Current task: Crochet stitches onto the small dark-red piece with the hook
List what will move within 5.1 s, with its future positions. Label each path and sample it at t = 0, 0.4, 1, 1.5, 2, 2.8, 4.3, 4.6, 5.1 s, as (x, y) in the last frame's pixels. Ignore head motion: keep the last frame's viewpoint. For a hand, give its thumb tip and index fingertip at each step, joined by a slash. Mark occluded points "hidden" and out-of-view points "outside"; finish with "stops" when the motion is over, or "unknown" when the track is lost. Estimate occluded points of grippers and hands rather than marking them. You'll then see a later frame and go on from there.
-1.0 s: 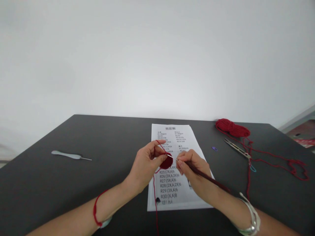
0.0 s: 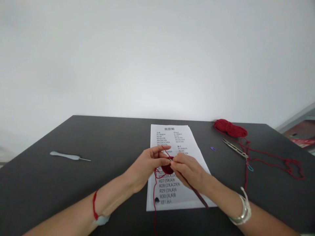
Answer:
crochet hook with dark wooden handle: (187, 180) (192, 164) (193, 174) (190, 157) (191, 180) (199, 167) (197, 163) (195, 169) (191, 169)
small dark-red crochet piece: (167, 166) (163, 159) (161, 159) (167, 163) (168, 167) (161, 164) (165, 165) stops
left hand: (173, 161)/(172, 149) (166, 154)/(163, 140) (161, 154)/(162, 157) (168, 157)/(170, 149) (172, 160)/(172, 145) (169, 160)/(169, 145) (168, 159)/(167, 146) (168, 158)/(166, 145) (167, 155)/(165, 145)
right hand: (173, 169)/(168, 174) (177, 157)/(178, 161) (174, 163)/(175, 166) (178, 154)/(182, 157) (174, 165)/(173, 168) (179, 163)/(182, 165) (178, 158)/(182, 161) (178, 161)/(180, 167) (177, 160)/(178, 166)

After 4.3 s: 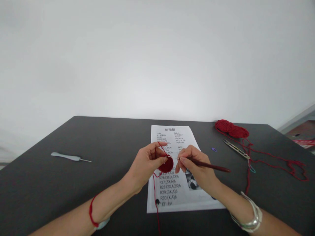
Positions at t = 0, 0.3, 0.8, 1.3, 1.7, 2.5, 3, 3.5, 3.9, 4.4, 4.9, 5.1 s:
crochet hook with dark wooden handle: (198, 163) (197, 169) (192, 169) (189, 180) (184, 181) (188, 165) (190, 156) (189, 156) (182, 182) (199, 163) stops
small dark-red crochet piece: (166, 165) (166, 164) (166, 162) (166, 162) (167, 165) (163, 158) (168, 165) (168, 164) (166, 165) (163, 162) (160, 166) (158, 171)
left hand: (169, 159)/(168, 146) (168, 157)/(167, 145) (168, 155)/(166, 145) (168, 156)/(166, 146) (171, 159)/(169, 147) (164, 153)/(166, 151) (170, 158)/(172, 146) (171, 159)/(170, 144) (172, 159)/(171, 146) (168, 157)/(169, 143) (167, 163)/(172, 150) (166, 169)/(173, 157)
right hand: (179, 158)/(183, 161) (179, 161)/(181, 167) (178, 160)/(179, 166) (176, 167)/(172, 171) (172, 167)/(168, 171) unknown

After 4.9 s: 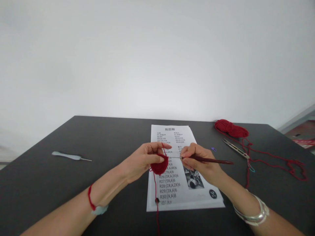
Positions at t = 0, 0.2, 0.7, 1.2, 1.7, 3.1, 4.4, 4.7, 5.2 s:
crochet hook with dark wooden handle: (199, 159) (199, 161) (199, 163) (189, 153) (195, 155) (179, 183) (192, 174) (192, 178) (199, 163)
small dark-red crochet piece: (159, 165) (158, 169) (156, 170) (167, 162) (167, 164) (167, 164) (168, 167) (166, 167) (160, 161)
left hand: (166, 161)/(171, 149) (165, 167)/(173, 155) (162, 170)/(173, 160) (171, 159)/(171, 149) (170, 158)/(170, 145) (172, 156)/(169, 144) (172, 158)/(171, 144) (172, 158)/(172, 144) (168, 155)/(168, 141)
right hand: (183, 161)/(185, 160) (184, 165)/(186, 163) (183, 169)/(185, 166) (179, 149)/(183, 154) (182, 153)/(186, 156) (173, 166)/(169, 173) (174, 163)/(174, 166) (175, 165)/(174, 168) (181, 160)/(183, 160)

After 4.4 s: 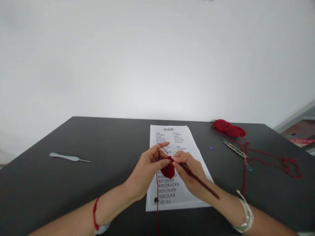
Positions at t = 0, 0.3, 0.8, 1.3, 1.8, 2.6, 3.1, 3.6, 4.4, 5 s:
crochet hook with dark wooden handle: (191, 174) (191, 179) (198, 164) (193, 155) (190, 155) (197, 165) (185, 183) (188, 176) (195, 174) (189, 173)
small dark-red crochet piece: (167, 168) (165, 168) (160, 162) (160, 163) (165, 164) (164, 163) (165, 163) (166, 163) (162, 159) (167, 167)
left hand: (172, 159)/(170, 145) (171, 160)/(171, 145) (167, 156)/(167, 142) (167, 158)/(168, 145) (171, 159)/(171, 150) (169, 157)/(166, 146) (170, 159)/(167, 147) (170, 155)/(167, 143) (160, 153)/(161, 156) (171, 159)/(170, 146)
right hand: (173, 163)/(174, 167) (174, 166)/(173, 169) (180, 160)/(182, 161) (181, 155)/(185, 157) (180, 151)/(182, 156) (178, 159)/(181, 163) (172, 169)/(171, 175) (173, 163)/(172, 168) (176, 162)/(178, 168) (172, 162)/(173, 166)

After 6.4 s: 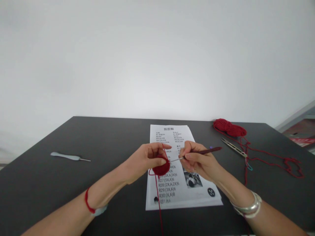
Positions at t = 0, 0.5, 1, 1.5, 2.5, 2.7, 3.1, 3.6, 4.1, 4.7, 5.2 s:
crochet hook with dark wooden handle: (195, 154) (190, 154) (196, 167) (188, 180) (184, 183) (198, 175) (195, 153) (196, 153) (194, 172) (194, 154) (197, 167)
small dark-red crochet piece: (161, 167) (164, 162) (164, 163) (165, 161) (165, 162) (164, 162) (165, 165) (165, 165) (164, 162) (168, 167) (165, 165)
left hand: (167, 162)/(171, 149) (169, 157)/(168, 146) (168, 156)/(166, 145) (167, 154)/(164, 146) (166, 156)/(166, 146) (164, 158)/(167, 156) (163, 163)/(169, 164) (166, 161)/(168, 158) (166, 156)/(165, 146) (168, 162)/(169, 161) (168, 158)/(167, 148)
right hand: (185, 156)/(188, 157) (179, 151)/(182, 155) (177, 159)/(180, 163) (174, 166)/(172, 169) (172, 168)/(172, 176) (175, 159)/(179, 170) (179, 145)/(184, 158) (178, 148)/(185, 158) (175, 160)/(179, 169) (182, 144)/(183, 159) (178, 157)/(182, 166)

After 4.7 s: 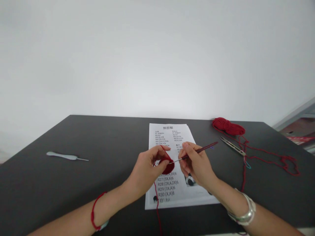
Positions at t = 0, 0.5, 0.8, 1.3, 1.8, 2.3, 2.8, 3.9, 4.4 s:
crochet hook with dark wooden handle: (194, 153) (198, 166) (195, 177) (192, 183) (194, 175) (193, 181) (186, 183) (186, 177) (192, 163)
small dark-red crochet piece: (167, 166) (165, 164) (164, 163) (164, 161) (162, 160) (162, 160) (163, 161) (163, 159) (161, 156)
left hand: (167, 161)/(169, 160) (168, 157)/(167, 147) (167, 156)/(166, 146) (163, 157)/(165, 151) (161, 157)/(166, 152) (160, 157)/(164, 156) (162, 158)/(166, 149) (166, 153)/(164, 140) (158, 151)/(159, 154)
right hand: (182, 143)/(183, 158) (178, 156)/(182, 165) (176, 161)/(177, 170) (173, 165)/(174, 173) (172, 160)/(175, 169) (174, 163)/(174, 172) (169, 165)/(171, 173) (171, 162)/(168, 164) (175, 156)/(175, 159)

